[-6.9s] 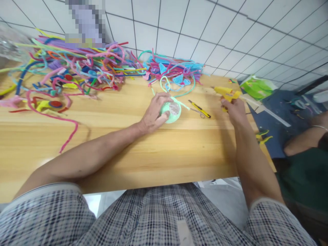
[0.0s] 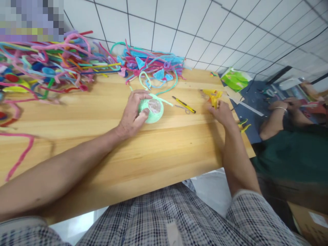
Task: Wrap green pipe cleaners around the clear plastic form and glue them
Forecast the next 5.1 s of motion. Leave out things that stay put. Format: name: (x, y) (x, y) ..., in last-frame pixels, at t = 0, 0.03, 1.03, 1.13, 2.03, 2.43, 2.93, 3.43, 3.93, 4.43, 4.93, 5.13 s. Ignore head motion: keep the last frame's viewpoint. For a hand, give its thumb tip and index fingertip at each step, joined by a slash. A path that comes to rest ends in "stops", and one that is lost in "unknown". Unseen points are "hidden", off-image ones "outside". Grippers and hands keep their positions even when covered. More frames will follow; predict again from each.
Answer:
yellow hot glue gun: (216, 89) (216, 90) (214, 96) stops
small metal scissors: (183, 109) (183, 109) (183, 109) (183, 109) (189, 99) (167, 104) (165, 106) (166, 105) (170, 97) (179, 106) stops

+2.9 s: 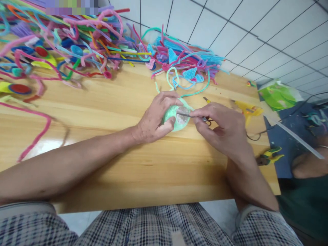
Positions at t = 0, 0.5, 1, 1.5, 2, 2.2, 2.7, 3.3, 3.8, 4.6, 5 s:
small metal scissors: (195, 117) (196, 116) (205, 107) (203, 113) (208, 115) stops
left hand: (175, 119)/(183, 106) (176, 120)/(183, 107) (176, 118)/(180, 105) (173, 116)/(179, 104) (172, 116)/(177, 103) (171, 116)/(177, 103) (171, 116)/(175, 102) (174, 118)/(177, 103) (174, 118)/(178, 105) (172, 119)/(174, 102) (173, 120)/(177, 104)
right hand: (195, 118)/(185, 120) (196, 116)/(185, 117) (205, 105)/(198, 106) (208, 110)/(206, 106) (217, 112)/(222, 129) (204, 119)/(213, 131) (275, 96)/(234, 118) (236, 111)/(220, 132) (212, 131)/(207, 143) (202, 123)/(186, 127) (198, 130)/(184, 129)

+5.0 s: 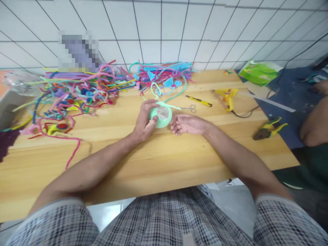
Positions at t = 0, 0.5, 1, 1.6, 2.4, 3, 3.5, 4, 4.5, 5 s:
right hand: (178, 121)/(172, 125) (164, 123)/(168, 110) (163, 119)/(165, 105) (162, 121)/(166, 106) (162, 121)/(166, 107) (162, 121)/(167, 108) (162, 121)/(167, 107) (159, 120)/(164, 106) (191, 100)/(191, 102) (201, 100)/(201, 98)

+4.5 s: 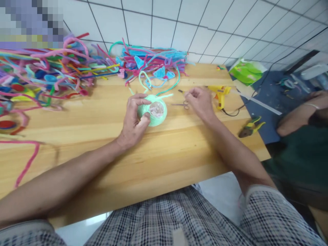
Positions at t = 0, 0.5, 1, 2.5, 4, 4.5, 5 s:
small metal scissors: (182, 105) (182, 105) (180, 106) (161, 116) (165, 115) stops
yellow utility knife: (182, 92) (194, 90) (187, 98) stops
right hand: (185, 94)/(184, 97) (193, 94)/(194, 93) (183, 106)/(182, 107) (163, 117)/(162, 119) stops

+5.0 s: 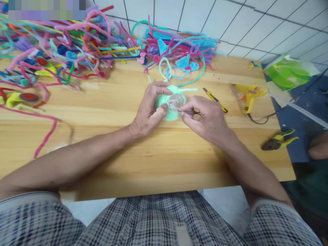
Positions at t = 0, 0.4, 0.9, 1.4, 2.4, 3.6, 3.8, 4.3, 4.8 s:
small metal scissors: (188, 111) (188, 112) (212, 106) (209, 106) (209, 106) (204, 105) (206, 108) (188, 108) (187, 107)
right hand: (182, 113)/(180, 116) (182, 113)/(180, 116) (208, 104)/(210, 105) (175, 117)/(185, 95) (167, 123)/(180, 95) (205, 105)/(207, 108) (206, 108)/(206, 111) (189, 111)/(184, 113) (189, 108)/(182, 111)

